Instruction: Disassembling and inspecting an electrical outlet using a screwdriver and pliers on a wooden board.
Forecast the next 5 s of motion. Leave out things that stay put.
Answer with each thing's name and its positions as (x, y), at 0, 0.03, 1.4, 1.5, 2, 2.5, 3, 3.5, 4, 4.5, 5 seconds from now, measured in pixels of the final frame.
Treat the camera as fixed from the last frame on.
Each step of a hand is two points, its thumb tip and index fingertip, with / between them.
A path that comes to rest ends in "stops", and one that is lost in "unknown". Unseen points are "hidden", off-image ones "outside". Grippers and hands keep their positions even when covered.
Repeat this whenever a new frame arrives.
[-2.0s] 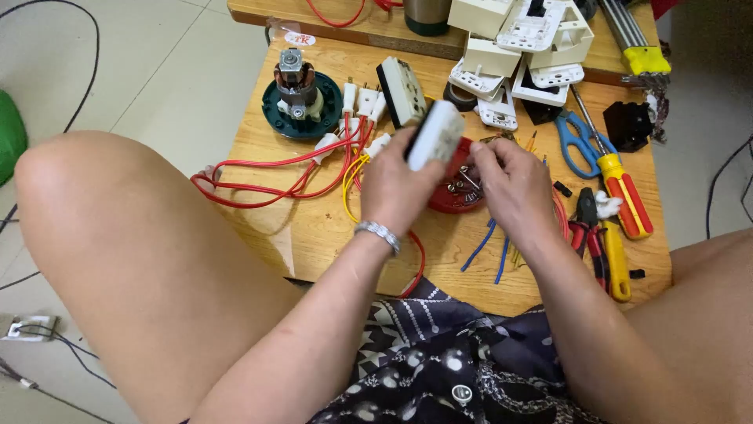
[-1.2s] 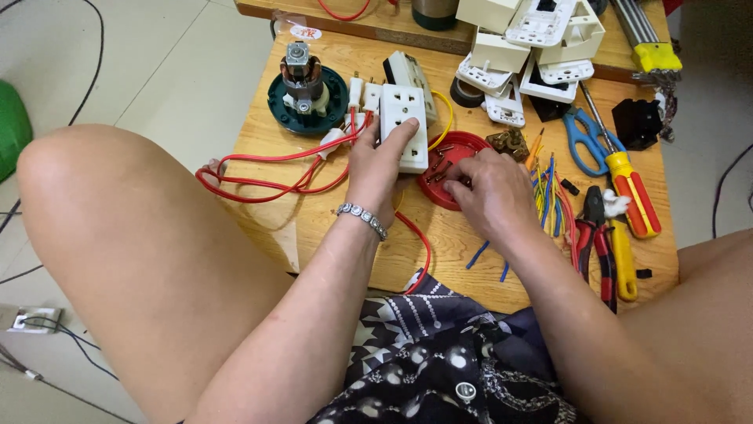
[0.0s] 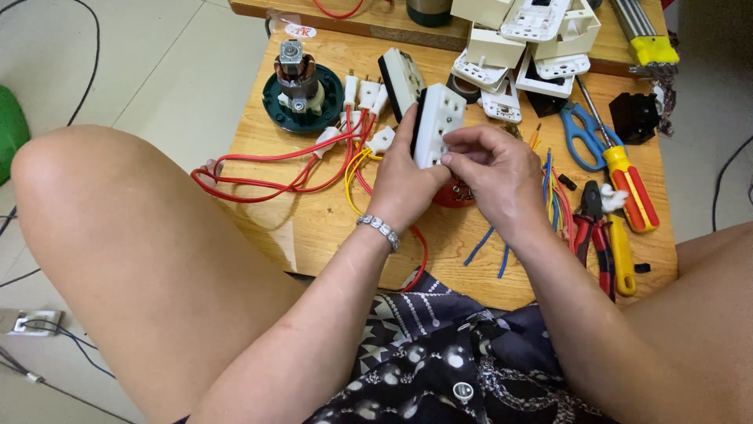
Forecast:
white power strip with black back: (439, 125) (439, 125) (446, 120) (447, 120) (450, 122) (450, 121) (450, 121) (451, 121) (385, 115) (393, 117) (394, 120)
small orange tester screwdriver: (534, 138) (534, 138) (534, 138) (534, 138) (534, 138) (534, 138) (534, 138) (534, 138) (534, 138) (522, 159) (524, 132)
small metal screw: (446, 148) (446, 148) hidden hidden hidden hidden hidden hidden hidden (395, 131) hidden
left hand: (445, 167)/(414, 103) (445, 167)/(414, 103) (438, 169)/(416, 94) (439, 170)/(421, 94) (441, 172)/(428, 93) (445, 172)/(432, 87) (447, 170)/(428, 93) (455, 165)/(428, 96) (392, 117)/(366, 107) (388, 93)/(372, 108) (414, 116)/(377, 111)
right hand: (447, 162)/(446, 140) (448, 161)/(447, 139) (455, 151)/(459, 147) (455, 150)/(459, 149) (456, 155)/(460, 154) (457, 155)/(456, 165) (462, 151)/(457, 160) (461, 153)/(459, 159) (542, 175)/(545, 176) (515, 177)/(535, 169) (533, 147)/(524, 132)

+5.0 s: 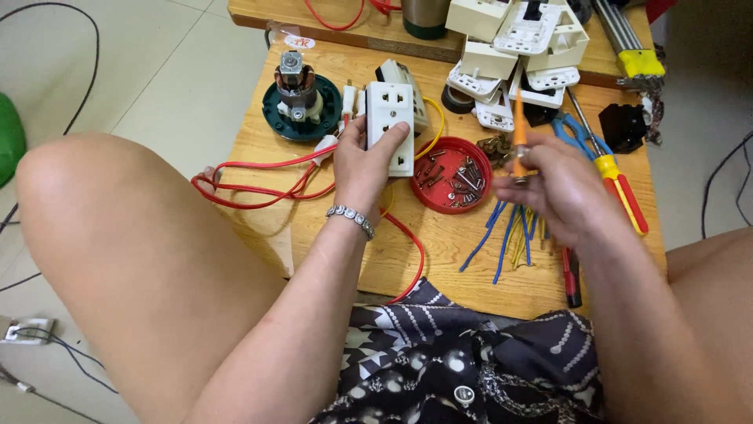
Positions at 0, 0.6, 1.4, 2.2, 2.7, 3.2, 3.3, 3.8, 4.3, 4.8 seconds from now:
white power strip with black back: (391, 126) (405, 129) (409, 129) (411, 130) (411, 130) (410, 130) (410, 130) (400, 121) (405, 127) (412, 128)
small orange tester screwdriver: (519, 139) (475, 156) (467, 161) (467, 169) stops
left hand: (410, 122)/(374, 117) (415, 145)/(382, 119) (414, 155)/(389, 122) (410, 158)/(390, 121) (410, 158)/(389, 123) (409, 158)/(389, 121) (410, 157)/(390, 120) (407, 150)/(380, 124) (407, 156)/(387, 129) (411, 155)/(394, 127)
right hand: (527, 153)/(517, 139) (485, 174)/(482, 154) (483, 175)/(475, 162) (481, 187)/(483, 179) (481, 184)/(479, 183) (477, 186)/(478, 183) (480, 177)/(472, 185) (468, 187)/(466, 171) (485, 178)/(470, 187) (483, 175)/(473, 182)

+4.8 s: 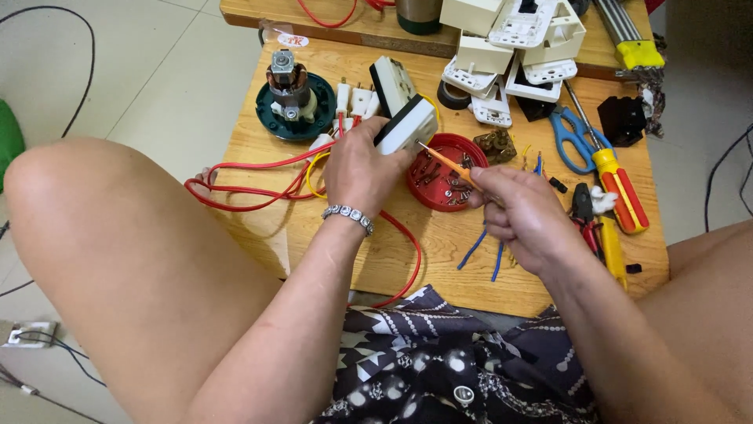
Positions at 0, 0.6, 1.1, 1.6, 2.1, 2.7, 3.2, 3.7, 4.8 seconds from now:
white power strip with black back: (407, 126) (406, 127) (404, 128) (399, 127) (395, 126) (392, 125) (391, 127) (390, 130) (383, 126)
small orange tester screwdriver: (456, 168) (460, 172) (458, 171) (532, 180) stops
large yellow and red screwdriver: (609, 170) (609, 170) (609, 170) (609, 170) (595, 167) (613, 170) (606, 198) (548, 207) (535, 202)
left hand: (407, 154)/(389, 126) (405, 159)/(387, 129) (407, 156)/(387, 132) (404, 153)/(379, 134) (402, 154)/(373, 131) (400, 151)/(367, 129) (399, 153)/(366, 130) (401, 153)/(371, 133) (388, 150)/(361, 128)
right hand: (479, 172)/(469, 180) (465, 190)/(468, 175) (474, 172)/(462, 188) (532, 168)/(555, 167) (588, 174)/(614, 170) (612, 169)/(627, 183) (590, 213)/(587, 191) (541, 222)/(530, 199) (515, 215)/(529, 195)

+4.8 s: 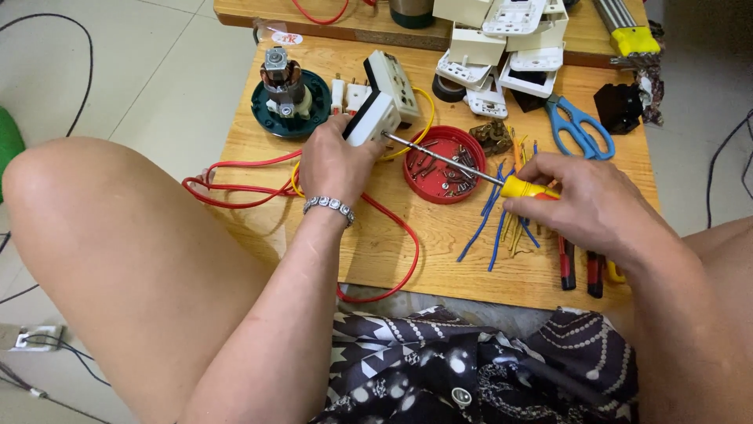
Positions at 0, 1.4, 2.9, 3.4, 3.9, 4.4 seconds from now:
white power strip with black back: (373, 120) (375, 123) (375, 131) (376, 129) (381, 132) (390, 137)
large yellow and red screwdriver: (519, 190) (515, 192) (512, 206) (507, 207) (520, 232) (517, 235)
left hand: (379, 144)/(351, 123) (380, 148)/(356, 125) (379, 157)/(359, 135) (380, 154)/(357, 131) (385, 160)/(364, 132) (394, 164)/(372, 136)
right hand: (507, 205)/(522, 184) (510, 195)/(516, 213) (488, 220)/(498, 207) (483, 222)/(488, 194) (492, 214)/(472, 220) (492, 204)/(471, 222)

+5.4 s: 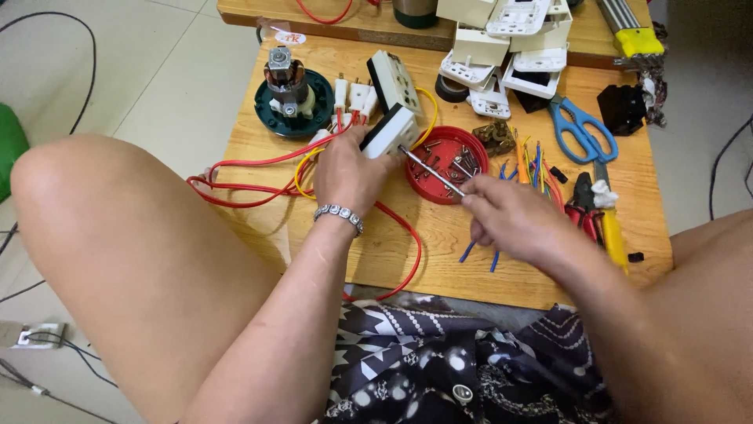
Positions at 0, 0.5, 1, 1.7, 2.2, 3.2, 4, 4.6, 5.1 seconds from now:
white power strip with black back: (391, 133) (392, 134) (397, 141) (403, 145) (409, 140) (413, 135) (402, 137) stops
large yellow and red screwdriver: (461, 193) (503, 238) (452, 185) (495, 234) (461, 183) (462, 176) (507, 227) (449, 182) (432, 170)
left hand: (395, 160)/(376, 136) (396, 161)/(378, 137) (399, 167)/(383, 144) (403, 170)/(387, 147) (411, 170)/(395, 149) (414, 164)/(397, 142) (401, 167)/(385, 141) (402, 172)/(389, 148) (401, 165)/(383, 143)
right hand: (470, 198)/(460, 202) (466, 193)/(451, 209) (461, 190)/(459, 207) (456, 192)/(446, 209) (453, 190)/(449, 191) (455, 182)/(460, 175) (443, 173)/(432, 183) (440, 186)/(435, 178) (444, 180)/(432, 182)

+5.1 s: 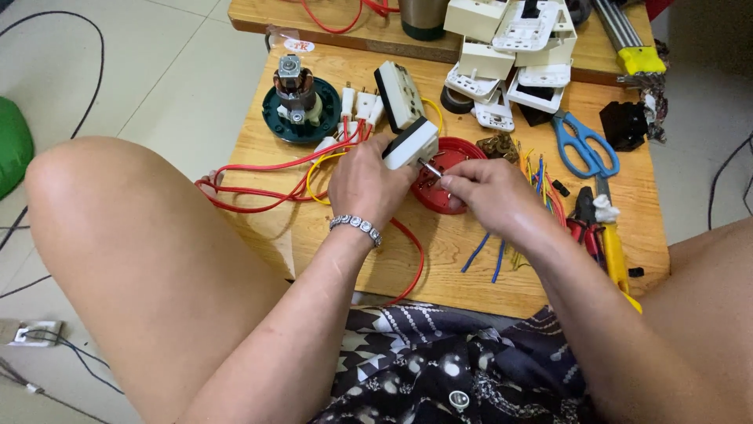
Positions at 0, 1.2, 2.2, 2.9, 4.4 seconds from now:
white power strip with black back: (412, 144) (414, 143) (422, 138) (425, 136) (431, 136)
large yellow and red screwdriver: (441, 177) (520, 246) (456, 180) (456, 177) (505, 252)
left hand: (412, 170)/(394, 148) (418, 175)/(394, 132) (415, 164)/(398, 122) (415, 160)/(401, 116) (420, 161)/(415, 116)
right hand: (453, 187)/(440, 188) (475, 176)/(462, 165) (466, 190)/(451, 180) (467, 187)/(451, 180) (459, 190)/(457, 189)

